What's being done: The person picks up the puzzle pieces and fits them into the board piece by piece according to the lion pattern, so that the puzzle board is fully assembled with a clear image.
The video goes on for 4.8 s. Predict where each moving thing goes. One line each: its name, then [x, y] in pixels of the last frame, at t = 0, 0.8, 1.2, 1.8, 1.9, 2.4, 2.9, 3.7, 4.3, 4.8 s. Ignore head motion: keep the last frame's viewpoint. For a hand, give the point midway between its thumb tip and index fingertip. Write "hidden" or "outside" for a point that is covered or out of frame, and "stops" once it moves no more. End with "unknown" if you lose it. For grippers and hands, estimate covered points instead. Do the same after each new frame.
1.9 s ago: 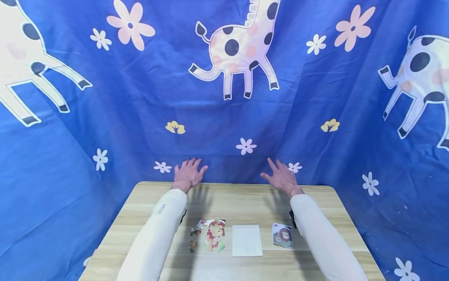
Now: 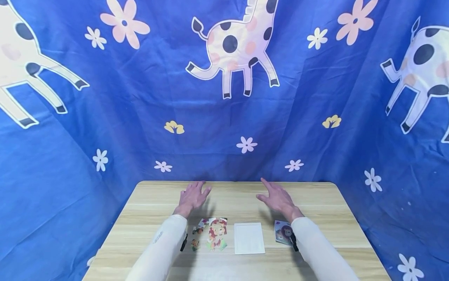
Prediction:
left hand: [195, 185] [195, 198] [192, 206] [189, 216] [190, 217] [191, 221] [192, 222] [191, 222] [191, 221] [197, 221]
right hand: [249, 187] [246, 198] [244, 205] [244, 213] [245, 214] [245, 220] [248, 227] [250, 232] stops

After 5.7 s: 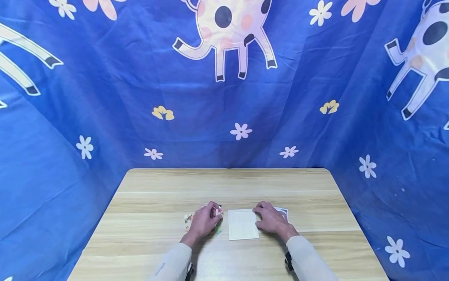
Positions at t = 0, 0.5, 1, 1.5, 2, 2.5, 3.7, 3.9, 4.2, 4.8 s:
white puzzle piece with pink mark: [218, 212] [225, 215] [229, 215] [234, 214] stops
left hand: [208, 213] [215, 218] [219, 218] [222, 217] [223, 216] [223, 218] [225, 218] [224, 217] [223, 217] [217, 213]

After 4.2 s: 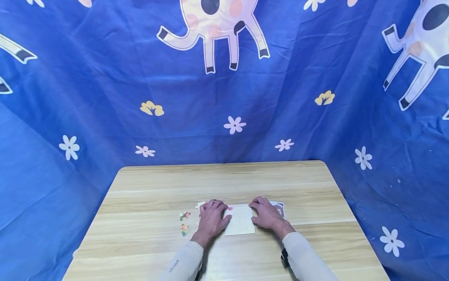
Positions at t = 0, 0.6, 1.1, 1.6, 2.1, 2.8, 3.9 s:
left hand: [218, 213] [211, 209] [201, 208] [191, 205] [187, 206] [185, 208] [191, 208]

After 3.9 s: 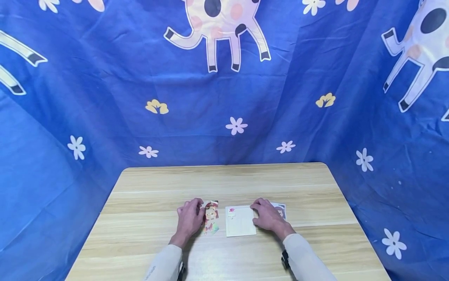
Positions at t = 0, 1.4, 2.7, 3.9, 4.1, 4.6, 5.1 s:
puzzle piece with red mane patch: [204, 205] [232, 208] [239, 212] stops
left hand: [191, 207] [217, 208] [223, 210] stops

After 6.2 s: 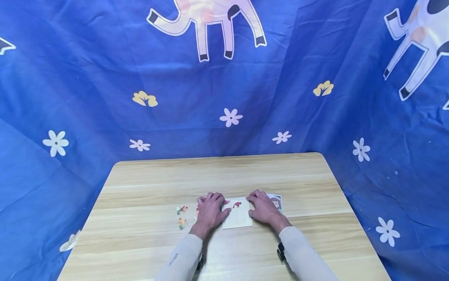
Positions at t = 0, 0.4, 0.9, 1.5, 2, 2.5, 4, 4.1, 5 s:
red mane puzzle piece with dark corner: hidden hidden hidden hidden [211, 197] [211, 197] [213, 197] [216, 198] [232, 204]
left hand: [216, 208] [222, 204] [221, 205] [209, 198] [200, 197] [197, 197] [202, 198] [204, 199] [221, 206]

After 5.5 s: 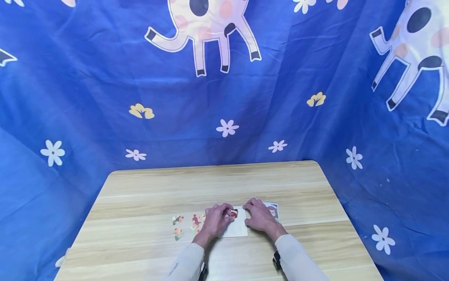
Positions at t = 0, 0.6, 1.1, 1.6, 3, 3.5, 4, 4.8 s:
left hand: [222, 215] [225, 212] [228, 212] [226, 212] [224, 210] [208, 213] [197, 214] [170, 214]

